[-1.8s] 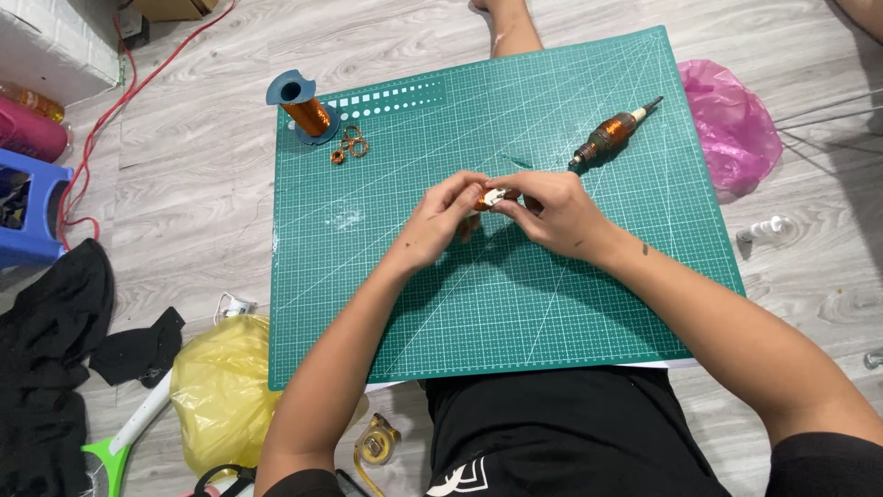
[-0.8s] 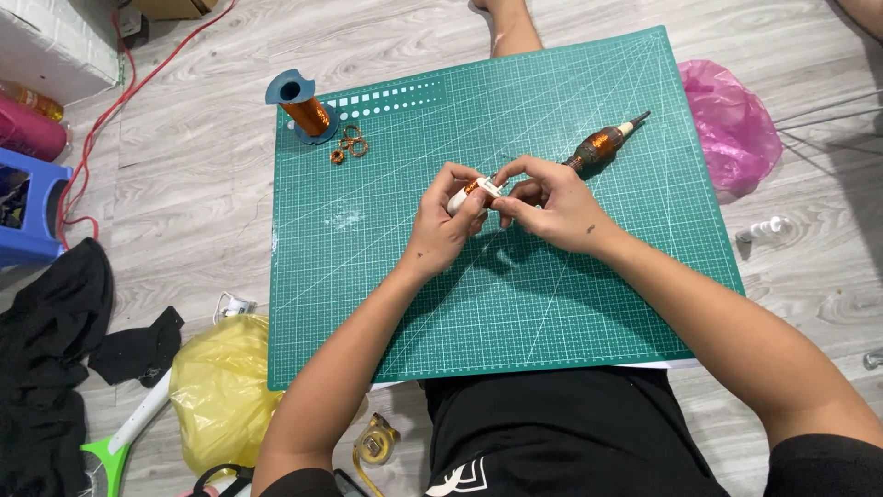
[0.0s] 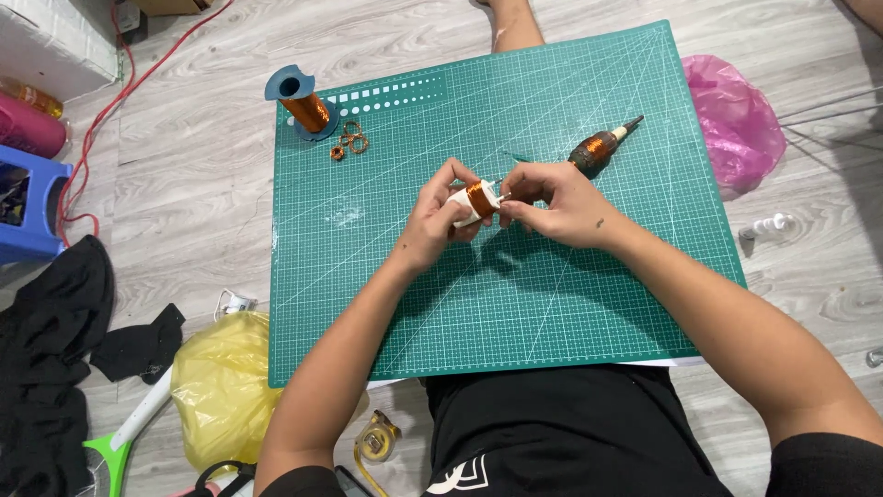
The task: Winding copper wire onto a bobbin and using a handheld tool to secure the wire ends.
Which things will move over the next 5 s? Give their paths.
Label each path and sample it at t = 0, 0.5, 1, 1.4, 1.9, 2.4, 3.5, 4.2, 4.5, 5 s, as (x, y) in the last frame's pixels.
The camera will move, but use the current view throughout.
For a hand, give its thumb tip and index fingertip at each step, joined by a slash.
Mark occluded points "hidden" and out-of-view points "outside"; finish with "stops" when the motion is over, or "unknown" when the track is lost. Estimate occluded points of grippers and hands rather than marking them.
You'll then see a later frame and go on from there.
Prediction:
white plug adapter wound with copper wire: (475, 203) (487, 239) (478, 188) (471, 190) (455, 181) (469, 191) (397, 150) (404, 157) (416, 167) (353, 140)
motor armature with copper windings: (596, 150) (596, 150) (596, 150) (596, 150) (553, 174) (548, 180) (523, 182) (556, 160) (556, 160) (549, 162)
left hand: (468, 207)/(477, 185) (479, 240)/(497, 216) (475, 196)/(483, 171) (497, 189)/(493, 188) (480, 179)/(477, 178) (493, 187)/(486, 183) (416, 136)/(416, 136) (428, 142)/(423, 139) (449, 156)/(440, 150) (360, 122)/(370, 122)
right hand: (504, 206)/(499, 204) (512, 201)/(509, 199) (504, 206)/(502, 204) (510, 197)/(502, 192) (550, 198)/(545, 166) (537, 201)/(538, 162) (516, 192)/(511, 165) (550, 169)/(538, 135) (556, 155)/(536, 129) (535, 176)/(521, 151)

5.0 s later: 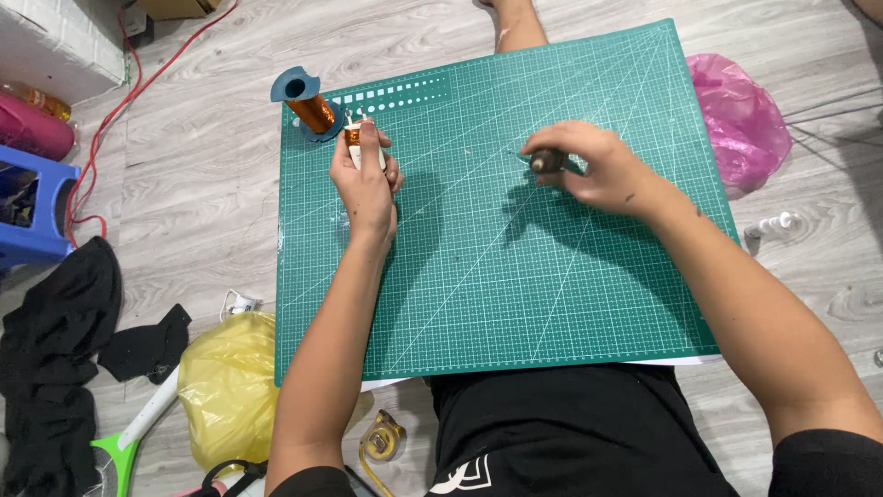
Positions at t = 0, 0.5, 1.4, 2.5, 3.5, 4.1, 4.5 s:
white plug adapter wound with copper wire: (357, 142) (363, 144) (341, 138) (320, 132) (298, 129) (268, 131) (258, 133)
motor armature with copper windings: (552, 162) (579, 134) (589, 129) (617, 117) (622, 113) (613, 113) (622, 116)
left hand: (364, 123)/(374, 124) (369, 124)/(379, 125) (357, 118)/(361, 120) (337, 111)/(339, 108) (313, 109)/(317, 113) (275, 109)/(284, 111) (264, 108)/(275, 112)
right hand: (538, 177)/(524, 151) (553, 154)/(563, 143) (564, 143)/(575, 122) (579, 122)/(584, 108) (584, 130)/(588, 107) (577, 132)/(581, 116) (581, 134)/(582, 115)

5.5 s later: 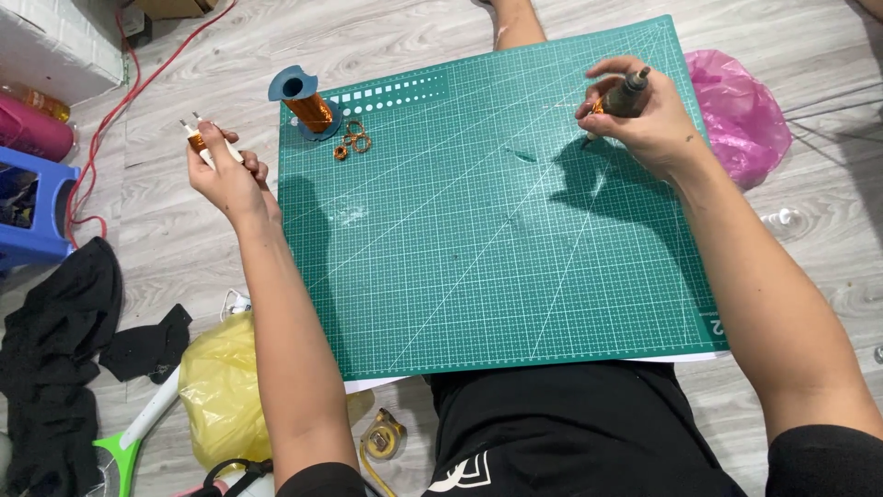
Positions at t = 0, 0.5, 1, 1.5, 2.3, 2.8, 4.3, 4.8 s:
white plug adapter wound with copper wire: (207, 145) (200, 156) (190, 161) (174, 171) (161, 176) (383, 142) (477, 179) (487, 233)
motor armature with copper windings: (618, 101) (602, 93) (614, 95) (617, 106) (604, 94) (603, 104) (616, 140) (616, 140)
left hand: (199, 124)/(215, 131) (192, 132)/(211, 145) (180, 138)/(200, 150) (160, 153)/(181, 159) (150, 152)/(173, 165) (410, 143)/(409, 136) (469, 189)/(468, 168) (482, 232)/(492, 196)
right hand: (585, 127)/(590, 72) (584, 120)/(586, 80) (582, 121)/(586, 80) (572, 134)/(598, 68) (590, 104)/(603, 87) (611, 106)/(615, 50) (510, 208)/(513, 211) (520, 183)/(514, 182)

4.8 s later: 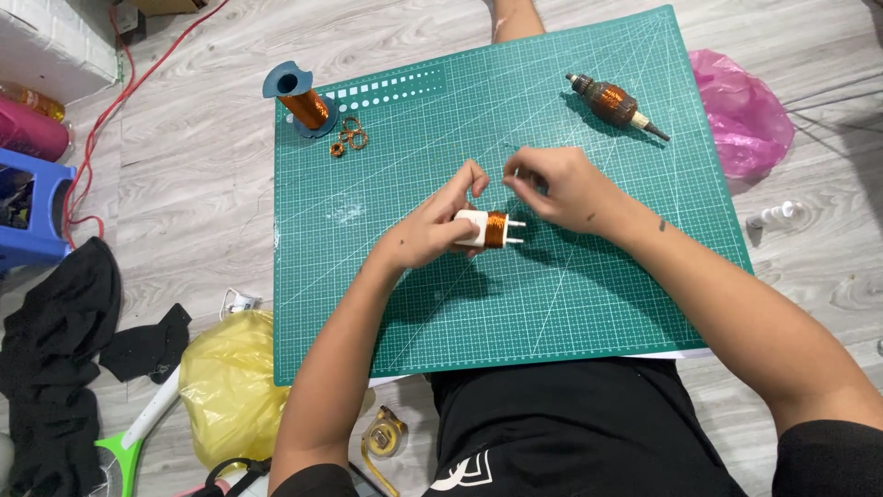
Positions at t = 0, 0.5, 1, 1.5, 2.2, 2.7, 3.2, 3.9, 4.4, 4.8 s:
white plug adapter wound with copper wire: (483, 229) (462, 176) (488, 224) (456, 171) (465, 173) (478, 205) (470, 236) (455, 169) (459, 166) (465, 180)
left hand: (478, 228)/(487, 191) (453, 185)/(450, 156) (476, 222)/(481, 198) (445, 172)/(435, 150) (458, 180)/(454, 161) (469, 207)/(470, 197) (460, 229)/(471, 202) (447, 172)/(473, 151) (466, 162)/(473, 159) (463, 163)/(476, 159)
right hand: (516, 177)/(510, 176) (499, 221)/(494, 217) (514, 183)/(507, 179) (496, 200)/(492, 196) (500, 204)/(492, 205) (504, 196)/(498, 192) (499, 190)/(488, 189) (507, 190)/(496, 185) (519, 188)/(512, 188) (521, 179)/(507, 177)

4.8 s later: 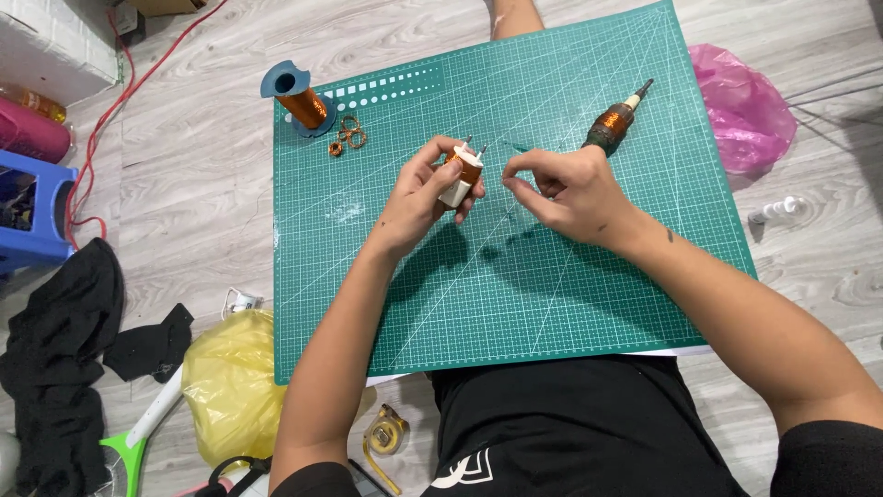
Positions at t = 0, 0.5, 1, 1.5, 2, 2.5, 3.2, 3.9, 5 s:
white plug adapter wound with copper wire: (461, 177) (474, 211) (478, 198) (478, 198) (469, 178) (444, 162) (439, 164) (457, 185) (478, 212)
left hand: (458, 160)/(472, 156) (489, 216)/(494, 215) (487, 203)/(504, 196) (489, 204)/(504, 193) (478, 183)/(491, 174) (463, 157)/(470, 151) (455, 156)/(462, 158) (448, 163)/(472, 175) (486, 197)/(506, 208)
right hand: (517, 176)/(503, 173) (513, 180)/(510, 180) (518, 175)/(518, 177) (524, 166)/(521, 165) (502, 195)/(498, 200) (507, 181)/(494, 181) (510, 172)/(488, 170) (516, 171)/(503, 171) (540, 152)/(530, 151)

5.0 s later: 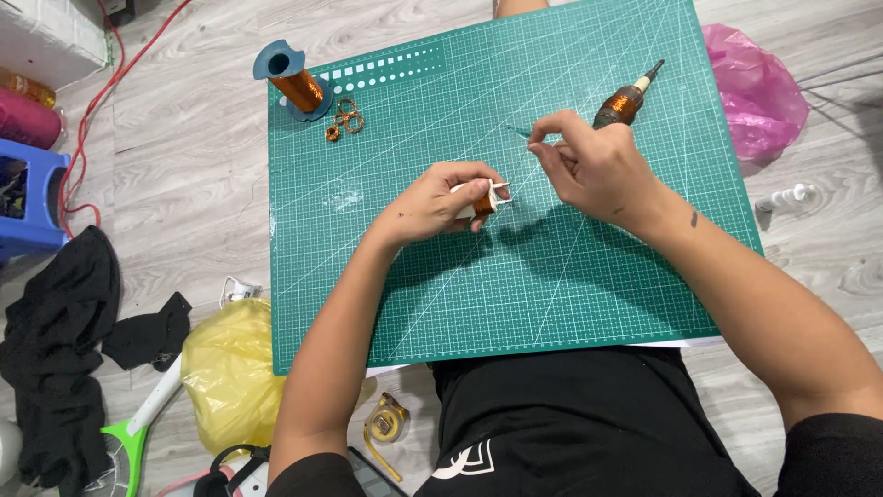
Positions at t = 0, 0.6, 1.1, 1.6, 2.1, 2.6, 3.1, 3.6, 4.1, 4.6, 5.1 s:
white plug adapter wound with copper wire: (479, 200) (491, 209) (452, 168) (468, 175) (492, 204) (468, 171) (449, 162) (452, 159) (474, 203) (472, 192) (469, 184)
left hand: (486, 184)/(507, 196) (507, 207)/(499, 208) (468, 158)/(469, 161) (484, 173)/(476, 171) (507, 206)/(497, 198) (476, 158)/(496, 158) (455, 153)/(477, 147) (462, 146)/(479, 142) (491, 195)/(490, 192) (483, 188)/(485, 186) (483, 174)/(486, 174)
right hand: (543, 137)/(532, 136) (522, 154)/(511, 154) (529, 173)/(502, 172) (532, 189)/(497, 184) (533, 155)/(518, 161) (518, 180)/(492, 179) (526, 168)/(510, 172) (517, 177)/(505, 186) (527, 153)/(513, 171) (523, 160)/(511, 174) (519, 172)/(509, 188)

